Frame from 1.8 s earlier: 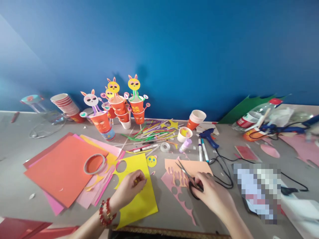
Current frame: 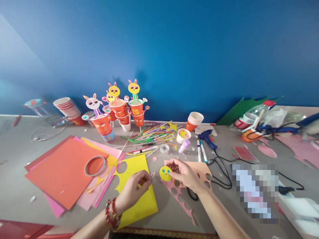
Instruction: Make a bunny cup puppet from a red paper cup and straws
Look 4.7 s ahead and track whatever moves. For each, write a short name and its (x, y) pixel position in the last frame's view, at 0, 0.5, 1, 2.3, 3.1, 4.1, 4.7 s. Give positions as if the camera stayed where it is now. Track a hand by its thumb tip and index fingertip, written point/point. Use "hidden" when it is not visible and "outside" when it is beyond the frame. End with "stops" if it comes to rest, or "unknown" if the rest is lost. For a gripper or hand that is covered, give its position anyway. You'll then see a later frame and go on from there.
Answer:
yellow paper bunny face: (165, 173) (164, 180) (164, 183) (163, 180) (163, 183) stops
white and purple glue stick: (183, 147) (183, 147) (183, 147) (183, 147) (184, 147) (183, 168) (186, 176)
purple glue stick cap: (187, 143) (187, 143) (187, 143) (187, 143) (187, 143) (155, 151) (163, 155)
left hand: (149, 181)/(149, 184) (152, 176)/(149, 180) (153, 176)/(150, 179) (167, 187)/(163, 173) (166, 192)/(164, 175) (155, 151)/(154, 149) (167, 189)/(164, 171)
right hand: (169, 172)/(167, 167) (168, 179)/(165, 175) (169, 182)/(164, 179) (169, 181)/(166, 172) (181, 148)/(184, 149) (183, 171)/(180, 165) (181, 178)/(180, 175)

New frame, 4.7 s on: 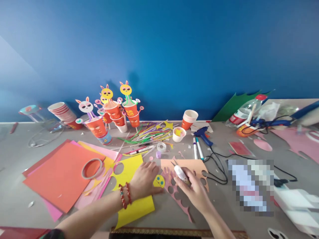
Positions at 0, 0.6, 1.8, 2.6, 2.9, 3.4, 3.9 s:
yellow paper bunny face: (159, 182) (159, 182) (154, 177) (153, 174) (153, 175) hidden hidden
white and purple glue stick: (181, 174) (179, 176) (168, 173) (172, 187) (168, 187) (168, 188) (170, 185)
left hand: (164, 188)/(160, 170) (158, 185)/(160, 179) (155, 174)/(155, 178) (153, 176)/(158, 171) (155, 176)/(159, 172) (156, 177)/(162, 173) (156, 178)/(163, 174)
right hand: (176, 176)/(175, 173) (173, 178)/(176, 179) (168, 177)/(166, 170) (172, 185)/(170, 184) (167, 186)/(164, 183) (164, 185)/(161, 180) (165, 180)/(163, 178)

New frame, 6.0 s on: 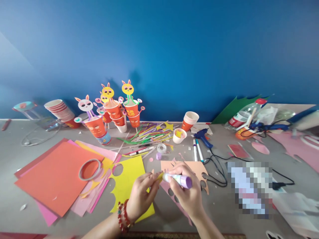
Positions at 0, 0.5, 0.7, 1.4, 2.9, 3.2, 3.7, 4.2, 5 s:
yellow paper bunny face: (160, 177) (161, 178) (160, 177) (158, 177) (160, 177) (161, 177) (155, 174) (160, 162) (159, 159)
white and purple glue stick: (177, 180) (180, 179) (178, 181) (173, 183) (177, 180) (177, 180) (188, 172) (185, 165) (180, 172)
purple glue stick cap: (159, 156) (159, 156) (159, 156) (159, 156) (159, 156) (159, 156) (159, 156) (159, 156) (168, 163)
left hand: (158, 182)/(164, 176) (157, 182)/(163, 176) (158, 182)/(164, 176) (158, 182)/(164, 181) (157, 182)/(164, 176) (157, 182)/(164, 176) (152, 175)/(157, 174) (159, 161)/(161, 163) (159, 157)/(162, 158)
right hand: (172, 174)/(173, 179) (173, 174)/(174, 179) (172, 175)/(174, 180) (167, 178)/(168, 181) (169, 175)/(172, 180) (170, 175)/(172, 180) (181, 168)/(182, 170) (190, 164)/(187, 163) (183, 168)/(179, 169)

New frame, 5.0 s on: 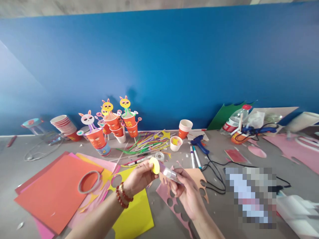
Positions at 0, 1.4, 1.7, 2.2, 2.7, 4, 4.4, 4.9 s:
yellow paper bunny face: (155, 165) (154, 180) (146, 180) (141, 181) (151, 182) (154, 183) (140, 171) (141, 172)
white and purple glue stick: (172, 176) (173, 191) (177, 169) (173, 158) stops
purple glue stick cap: (161, 169) (165, 185) (177, 160) (174, 153) stops
left hand: (154, 163)/(157, 165) (152, 179)/(155, 185) (144, 180)/(146, 183) (140, 181)/(139, 182) (145, 188)/(150, 185) (146, 181)/(148, 184) (136, 170)/(135, 173) (136, 171)/(135, 174)
right hand: (177, 173)/(174, 175) (170, 193)/(166, 185) (174, 174)/(175, 169) (171, 162)/(174, 156) (150, 195)/(150, 191) (159, 185)/(161, 192) (156, 181)/(151, 183) (153, 185)/(149, 187)

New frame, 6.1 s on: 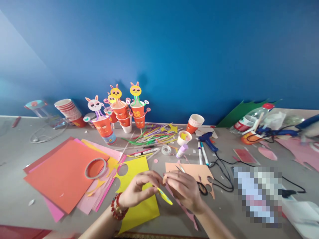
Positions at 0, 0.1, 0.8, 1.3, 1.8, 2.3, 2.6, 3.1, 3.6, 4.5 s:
yellow paper bunny face: (164, 196) (165, 194) (160, 193) (161, 188) (163, 189) (162, 186) (161, 186) stops
small pink paper bunny ear: (164, 184) (164, 184) (164, 181) (164, 179) (163, 179) (161, 176) stops
left hand: (158, 189)/(161, 192) (159, 187)/(162, 190) (155, 185)/(156, 186) (156, 182)/(155, 187) (160, 185)/(158, 190) (159, 180)/(155, 185) (159, 180)/(155, 184) (158, 179)/(155, 184) stops
right hand: (169, 184)/(162, 183) (168, 185)/(161, 184) (162, 186)/(161, 187) (168, 178)/(169, 181) (167, 178)/(166, 178) (163, 174)/(162, 175) (163, 174)/(161, 176) (162, 173)/(161, 176) (162, 173)/(161, 173) (163, 177)/(161, 169)

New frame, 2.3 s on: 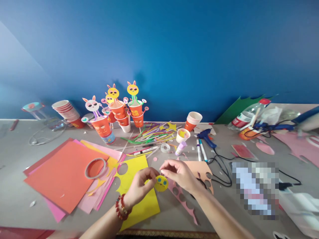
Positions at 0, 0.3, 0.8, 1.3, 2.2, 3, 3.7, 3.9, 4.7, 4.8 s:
yellow paper bunny face: (161, 183) (161, 183) (161, 182) (160, 181) (160, 181) (146, 164) (149, 167) (149, 167) (157, 184) (157, 184)
small pink paper bunny ear: (160, 173) (160, 173) (160, 173) (160, 172) (160, 171) (144, 156) (147, 157) (147, 157) (156, 174) (157, 173)
small pink paper bunny ear: hidden hidden hidden hidden hidden (152, 174) hidden hidden (164, 178) (164, 177)
left hand: (158, 178)/(154, 182) (158, 177)/(154, 182) (158, 177)/(154, 181) (157, 176)/(154, 180) (156, 177)/(154, 181) (142, 162)/(140, 166) (144, 164)/(142, 169) (144, 164)/(142, 169) (151, 178)/(150, 182) (152, 177)/(150, 181)
right hand: (162, 171)/(161, 173) (162, 171)/(161, 173) (161, 171)/(160, 173) (161, 171)/(160, 170) (162, 174)/(160, 166) (158, 173)/(152, 171) (156, 175)/(150, 173) (158, 176)/(152, 176) (166, 177)/(166, 175) (167, 175)/(165, 175)

